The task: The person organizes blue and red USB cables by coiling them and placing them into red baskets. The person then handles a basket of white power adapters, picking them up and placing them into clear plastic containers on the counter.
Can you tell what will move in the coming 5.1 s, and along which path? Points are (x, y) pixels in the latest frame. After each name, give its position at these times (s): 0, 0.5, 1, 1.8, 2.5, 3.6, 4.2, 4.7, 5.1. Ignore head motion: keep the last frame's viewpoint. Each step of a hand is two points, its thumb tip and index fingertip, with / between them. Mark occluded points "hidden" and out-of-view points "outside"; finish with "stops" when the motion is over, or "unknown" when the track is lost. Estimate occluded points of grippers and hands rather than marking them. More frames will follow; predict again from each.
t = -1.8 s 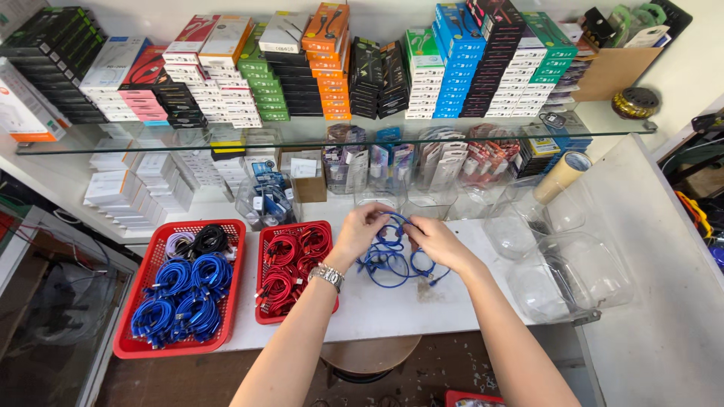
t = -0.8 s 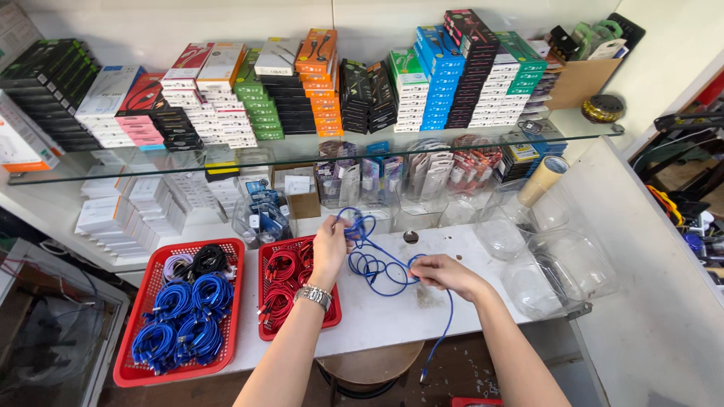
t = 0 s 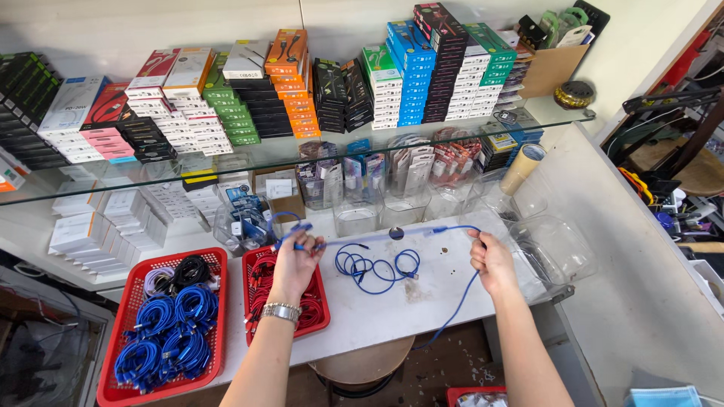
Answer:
blue USB cable: (301, 230) (413, 249) (423, 241) (399, 240) (400, 243) (387, 226) (376, 231) (350, 182) (380, 213)
left hand: (302, 231)/(304, 239) (406, 260)/(403, 240) (419, 253)/(417, 247) (389, 227)/(391, 224) (387, 230)/(388, 229) (372, 239)/(382, 253) (372, 226)/(376, 242) (364, 188)/(366, 190) (371, 199)/(385, 209)
right hand: (479, 232)/(467, 234) (433, 235)/(422, 237) (425, 218)/(422, 220) (410, 243)/(401, 240) (423, 246)/(410, 245) (417, 207)/(413, 211) (406, 219)/(397, 229) (388, 258)/(376, 268) (407, 231)/(401, 238)

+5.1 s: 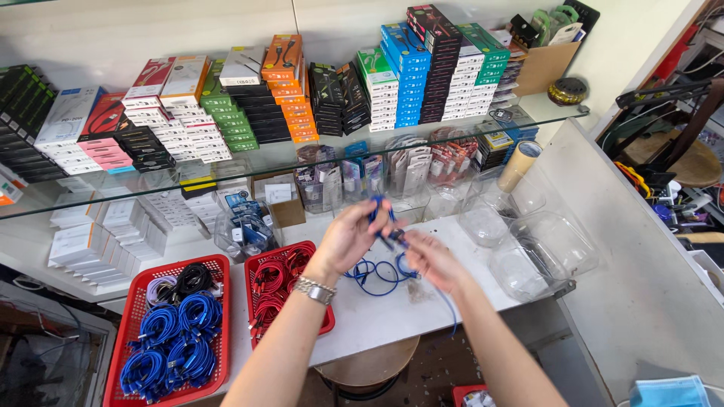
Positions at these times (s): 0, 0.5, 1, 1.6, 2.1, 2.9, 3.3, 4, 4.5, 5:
blue USB cable: (382, 217) (372, 252) (343, 200) (353, 186) (375, 237) (364, 259) (358, 243) (353, 254) (313, 270) (216, 306)
left hand: (373, 203)/(387, 213) (369, 246)/(353, 266) (368, 207)/(363, 218) (363, 190)/(369, 192) (360, 217)/(367, 232) (360, 226)/(369, 237) (349, 239)/(347, 232) (343, 252)/(348, 244) (305, 266)/(304, 264) (201, 314)/(198, 310)
right hand: (410, 234)/(403, 241) (426, 244)/(420, 252) (379, 278)/(373, 291) (373, 270)/(364, 273) (402, 237)/(392, 237) (370, 244)/(367, 238) (385, 248)/(385, 242) (366, 252)/(359, 251) (313, 274)/(311, 260) (225, 296)/(219, 293)

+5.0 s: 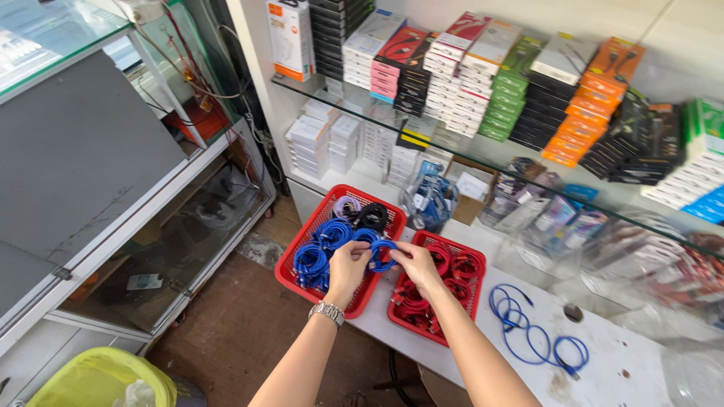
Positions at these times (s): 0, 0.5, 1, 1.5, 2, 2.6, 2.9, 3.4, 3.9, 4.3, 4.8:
blue USB cable: (381, 254) (333, 239) hidden hidden hidden hidden hidden hidden hidden hidden hidden
blue USB cable: (534, 336) (534, 336) (534, 336) (534, 336) (512, 333) (563, 310) (550, 331) (557, 314) (569, 335) (581, 322) (560, 323)
left hand: (369, 252)/(367, 247) (321, 234)/(317, 235) (360, 228)/(357, 225) (490, 272)/(490, 269) (530, 306)/(528, 304) (600, 323)/(599, 318) (600, 336)/(603, 332) (590, 304)/(594, 296) (659, 335)/(673, 330) (604, 335)/(602, 344) (639, 325)/(633, 337)
right hand: (393, 251)/(387, 244) (344, 234)/(346, 226) (365, 229)/(364, 225) (503, 281)/(499, 277) (558, 366)/(560, 359) (613, 338)/(629, 327) (635, 336)/(631, 332) (668, 375)/(672, 372) (680, 351)/(652, 345) outside (668, 352)/(651, 348)

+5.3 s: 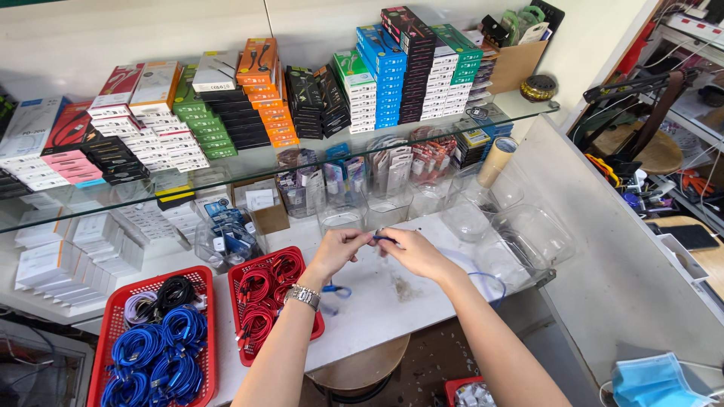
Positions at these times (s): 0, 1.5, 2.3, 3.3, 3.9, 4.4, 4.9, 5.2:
blue USB cable: (376, 240) (319, 213) (337, 241) (346, 221) (369, 233) (350, 259) (324, 237) (350, 261)
left hand: (367, 235)/(372, 245) (295, 219)/(307, 227) (329, 239)/(338, 257) (339, 207)/(349, 213) (344, 214)/(353, 228) (344, 242)/(347, 267) (346, 242)/(339, 249) (339, 239)/(341, 259)
right hand: (388, 243)/(388, 236) (400, 231)/(398, 235) (402, 190)/(395, 195) (347, 267)/(338, 276) (379, 235)/(374, 238) (391, 230)/(383, 237) (352, 275)/(342, 272) (382, 240)/(374, 242)

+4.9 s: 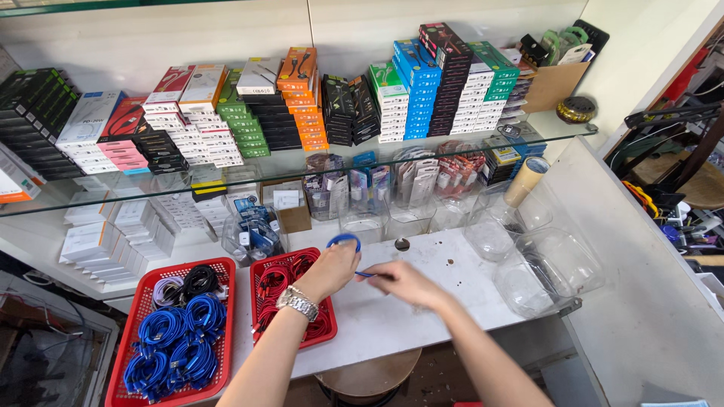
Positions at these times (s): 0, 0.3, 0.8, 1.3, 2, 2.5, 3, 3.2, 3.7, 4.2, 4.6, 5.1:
blue USB cable: (345, 244) (369, 270) (353, 250) (367, 267) (379, 273) (372, 267) (367, 269) (355, 275) (250, 314) (199, 345) hidden hidden
large red basket of blue cables: (172, 332) (172, 332) (172, 332) (172, 332) (172, 332) (172, 332) (172, 332) (172, 332) (172, 332) (172, 332) (170, 340) (189, 342)
left hand: (366, 250)/(358, 257) (360, 247)/(360, 267) (356, 239)/(355, 248) (377, 248)/(379, 263) (374, 270)/(381, 267) (368, 257)/(364, 250) (362, 268)/(354, 256) (339, 277)/(339, 271) (232, 323)/(233, 319) (178, 354)/(176, 353) (137, 364)/(132, 358) (135, 401)/(135, 405)
right hand: (369, 284)/(360, 280) (402, 252)/(394, 253) (373, 270)/(366, 268) (376, 265)/(371, 261) (385, 268)/(381, 265) (383, 268)/(377, 255) (379, 270)/(373, 261) (368, 273)/(362, 265) (267, 303)/(257, 298) (213, 333)/(215, 326) (214, 296)/(220, 292) (214, 274)/(220, 258)

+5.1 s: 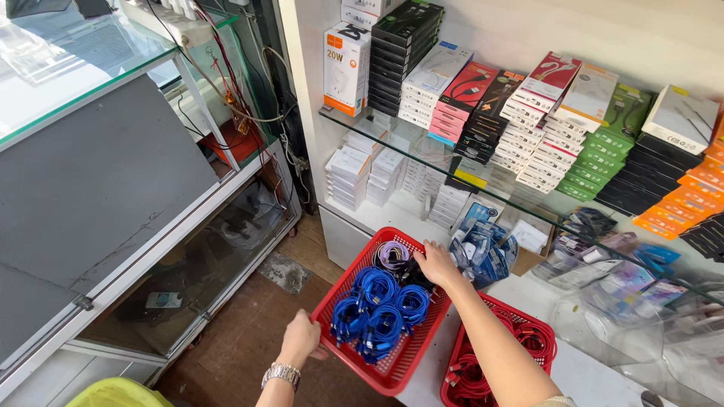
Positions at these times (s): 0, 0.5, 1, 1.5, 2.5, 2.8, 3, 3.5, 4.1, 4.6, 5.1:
large red basket of blue cables: (381, 310) (371, 288) (371, 208) (398, 206) (413, 220) (411, 224) (409, 226) (418, 214) (428, 229) stops
small red basket of red cables: (503, 356) (503, 356) (503, 356) (503, 356) (503, 356) (503, 356) (503, 356) (503, 356) (506, 370) (522, 371) (510, 360)
left hand: (315, 316)/(311, 316) (305, 289)/(299, 287) (318, 193)/(318, 185) (351, 190)/(351, 182) (373, 202)/(374, 196) (374, 206)/(374, 200) (373, 213)/(373, 201) (433, 227)/(437, 222) (478, 303)/(469, 280) (467, 307)/(458, 310) (471, 298)/(473, 299)
right hand: (416, 252)/(427, 238) (426, 249)/(429, 249) (432, 210)/(429, 214) (456, 212)/(448, 223) (461, 230)/(459, 242) (460, 234)/(456, 245) (452, 239)/(455, 251) (465, 222)/(480, 227) (562, 344)/(570, 346) (550, 350)/(554, 335) (555, 392)/(551, 389)

